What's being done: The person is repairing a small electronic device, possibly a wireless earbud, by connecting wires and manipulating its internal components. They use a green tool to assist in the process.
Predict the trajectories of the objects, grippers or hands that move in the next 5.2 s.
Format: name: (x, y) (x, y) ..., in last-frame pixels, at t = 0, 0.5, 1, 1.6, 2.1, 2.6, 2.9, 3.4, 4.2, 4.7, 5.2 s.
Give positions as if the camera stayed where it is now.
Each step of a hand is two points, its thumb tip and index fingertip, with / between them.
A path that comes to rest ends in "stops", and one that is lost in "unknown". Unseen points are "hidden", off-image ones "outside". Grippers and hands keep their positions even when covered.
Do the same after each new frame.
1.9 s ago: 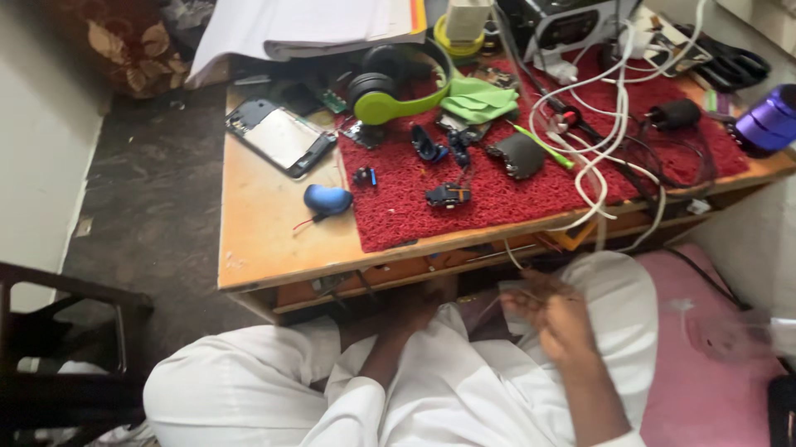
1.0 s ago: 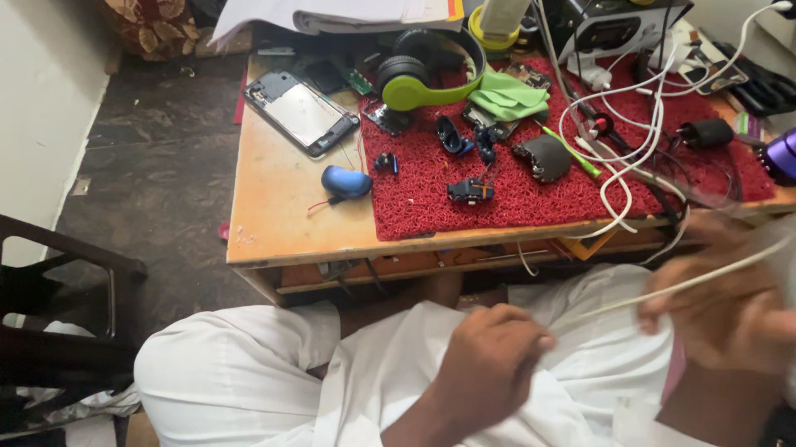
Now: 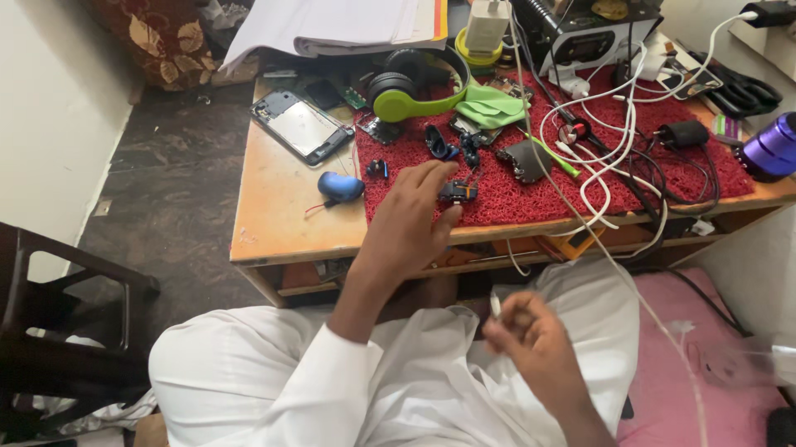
white USB charging cable: (496, 307) (468, 221) (463, 214) (462, 213) (463, 212) (463, 213) (463, 212) (465, 215) (459, 217) (451, 215) (452, 215)
left hand: (458, 212)/(455, 169) (449, 212)/(453, 179) (446, 214)/(440, 158) (447, 212)/(429, 151) (448, 211)/(427, 149) (447, 213)/(429, 147) (449, 212)/(433, 152) (451, 214)/(429, 148) (448, 217)/(443, 174) (440, 217)/(434, 174) (443, 218)/(436, 174)
right hand: (492, 327)/(496, 315) (468, 228)/(467, 220) (466, 221)/(464, 220) (464, 221)/(461, 222) (464, 219)/(462, 223) (463, 221)/(468, 218) (463, 219)/(466, 217) (459, 223)/(467, 212) (454, 219)/(459, 210) stops

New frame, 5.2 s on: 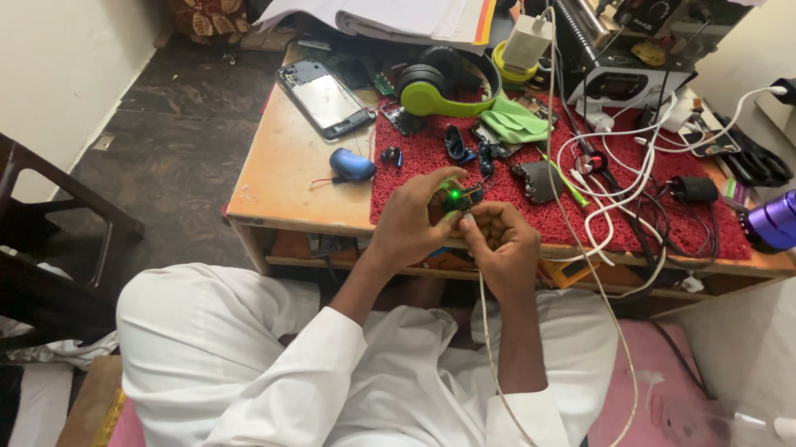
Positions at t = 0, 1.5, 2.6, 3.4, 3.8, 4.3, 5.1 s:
dark blue earbud case inner module with orange ribbon: (463, 197) (459, 201) (453, 165) (478, 222) (448, 199) (451, 187) (438, 208)
white USB charging cable: (468, 217) (464, 221) (458, 179) (481, 237) (453, 209) (458, 199) (452, 216)
left hand: (459, 218)/(463, 172) (455, 219)/(460, 187) (372, 169)/(375, 139) (383, 175)/(381, 154) (397, 180)/(401, 138) (409, 195)/(423, 148) (418, 180)/(418, 152)
right hand: (465, 220)/(471, 212) (463, 223)/(467, 215) (457, 182)/(465, 176) (480, 232)/(491, 225) (453, 211)/(468, 197) (457, 204)/(472, 189) (457, 219)/(460, 205)

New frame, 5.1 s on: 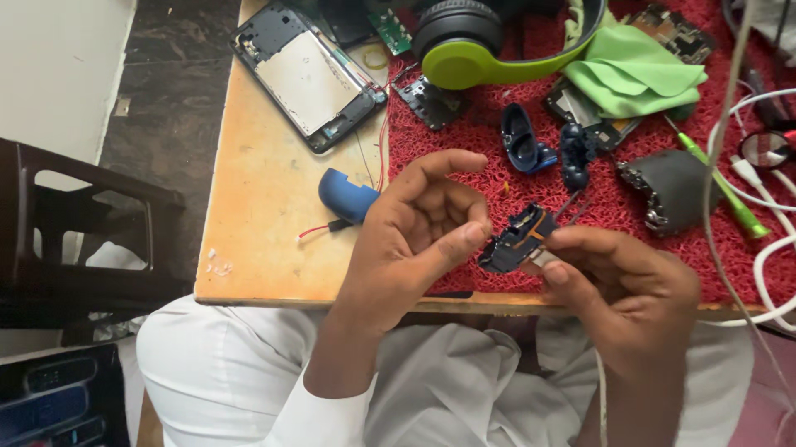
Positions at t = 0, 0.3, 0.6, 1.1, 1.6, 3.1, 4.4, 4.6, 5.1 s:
dark blue earbud case inner module with orange ribbon: (517, 240) (507, 233) (503, 233) (502, 239) (500, 241) (521, 224) (489, 255) (487, 257) (475, 252)
white USB charging cable: (544, 258) (538, 254) (536, 255) (535, 261) (532, 263) (551, 247) (530, 264) (528, 266) (565, 363)
left hand: (480, 232)/(478, 162) (471, 226)/(469, 169) (468, 228)/(469, 174) (467, 233)/(471, 178) (470, 235)/(475, 178) (463, 219)/(464, 179) (499, 294)/(508, 202) (493, 295)/(511, 195) (476, 291)/(502, 207)
right hand: (555, 267)/(561, 235) (544, 259)/(554, 232) (540, 257)/(550, 227) (543, 266)/(550, 235) (536, 266)/(547, 237) (537, 245)/(558, 228) (510, 265)/(525, 245) (507, 269)/(522, 246) (527, 288)/(522, 247)

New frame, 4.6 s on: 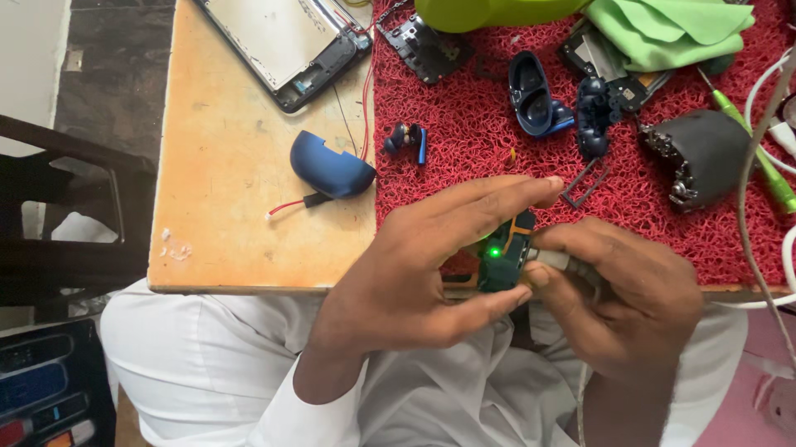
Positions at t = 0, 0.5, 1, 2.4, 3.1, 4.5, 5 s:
dark blue earbud case inner module with orange ribbon: (506, 251) (494, 249) (497, 243) (504, 249) (514, 290) (508, 276) (520, 260)
white USB charging cable: (553, 260) (598, 378) (576, 261) (574, 258) (550, 326) (545, 325) (538, 307)
left hand: (514, 300)/(544, 179) (493, 295)/(531, 193) (507, 294)/(525, 177) (526, 314)/(538, 164) (497, 337)/(537, 190) (497, 314)/(539, 190) (504, 288)/(536, 170)
right hand: (527, 262)/(548, 236) (552, 285)/(547, 236) (562, 271)/(578, 233) (551, 274)/(578, 226) (553, 304)/(546, 245) (526, 297)/(555, 243) (535, 287)/(569, 242)

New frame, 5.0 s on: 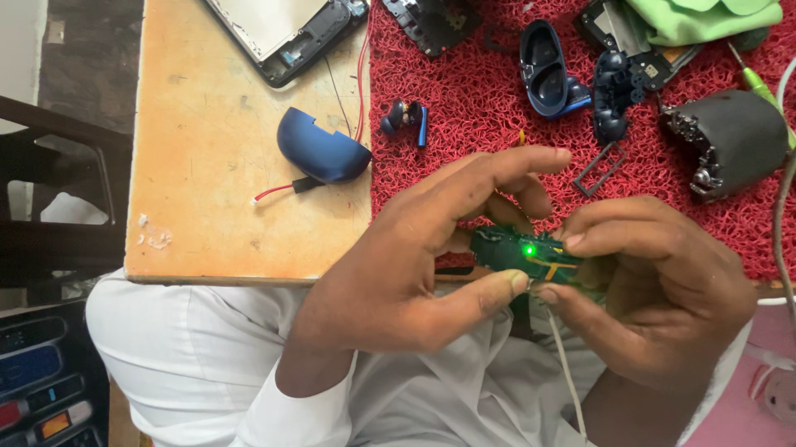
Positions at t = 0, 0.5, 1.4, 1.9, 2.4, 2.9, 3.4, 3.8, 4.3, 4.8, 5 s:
dark blue earbud case inner module with orange ribbon: (527, 255) (526, 252) (524, 242) (530, 240) (531, 239) (530, 241) (535, 232) (538, 227) (539, 229) (536, 237) (540, 240)
white USB charging cable: (545, 304) (539, 301) (532, 279) (531, 276) (530, 276) (529, 277) (529, 276) (529, 275) (528, 276) (530, 281) (534, 283)
left hand: (511, 286)/(551, 154) (512, 279)/(548, 151) (508, 279)/(542, 144) (499, 276)/(547, 143) (500, 277)/(547, 142) (501, 281)/(550, 162) (528, 267)/(554, 180) (533, 249)/(553, 195) (523, 253)/(536, 201) (527, 260)/(535, 207) (538, 271)/(542, 182)
right hand: (542, 282)/(582, 235) (539, 287)/(580, 242) (550, 283)/(589, 219) (551, 265)/(591, 221) (551, 261)/(586, 219) (549, 258)/(582, 220) (559, 259)/(599, 210) (568, 246)/(599, 201) (575, 247)/(600, 204) (573, 261)/(594, 217) (569, 256)/(602, 217)

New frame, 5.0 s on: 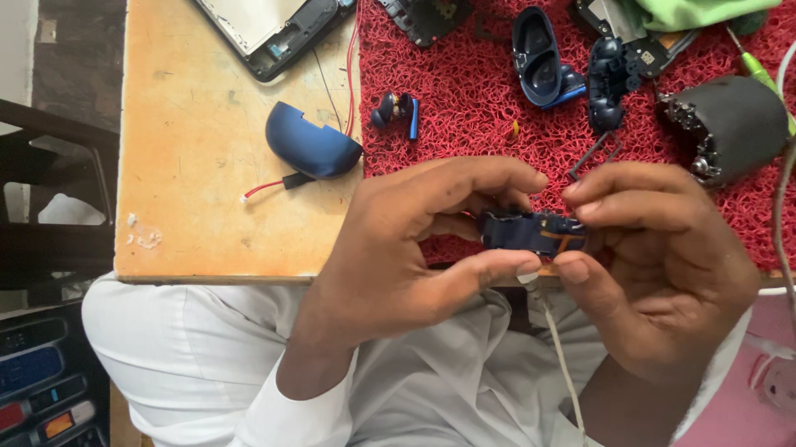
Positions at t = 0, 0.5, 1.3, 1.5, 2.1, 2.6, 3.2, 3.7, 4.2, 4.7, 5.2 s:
dark blue earbud case inner module with orange ribbon: (534, 233) (522, 231) (529, 215) (530, 217) (539, 224) (536, 220) (539, 191) (529, 196) (529, 195) (528, 201) (524, 200)
left hand: (531, 266)/(534, 173) (534, 273)/(517, 210) (527, 244)/(518, 189) (527, 243)/(517, 189) (525, 245)/(524, 189) (528, 253)/(516, 199) (539, 233)/(511, 206) (523, 246)/(507, 214) (528, 238)/(511, 208) (522, 242)/(501, 207) (522, 243)/(497, 207)
right hand: (565, 250)/(598, 208) (540, 237)/(566, 220) (577, 220)/(616, 184) (577, 227)/(622, 190) (577, 254)/(637, 201) (576, 229)/(614, 201) (566, 222)/(566, 203) (539, 226)/(546, 209) (539, 223)/(546, 213) (546, 223)/(554, 209) (542, 221)/(556, 205)

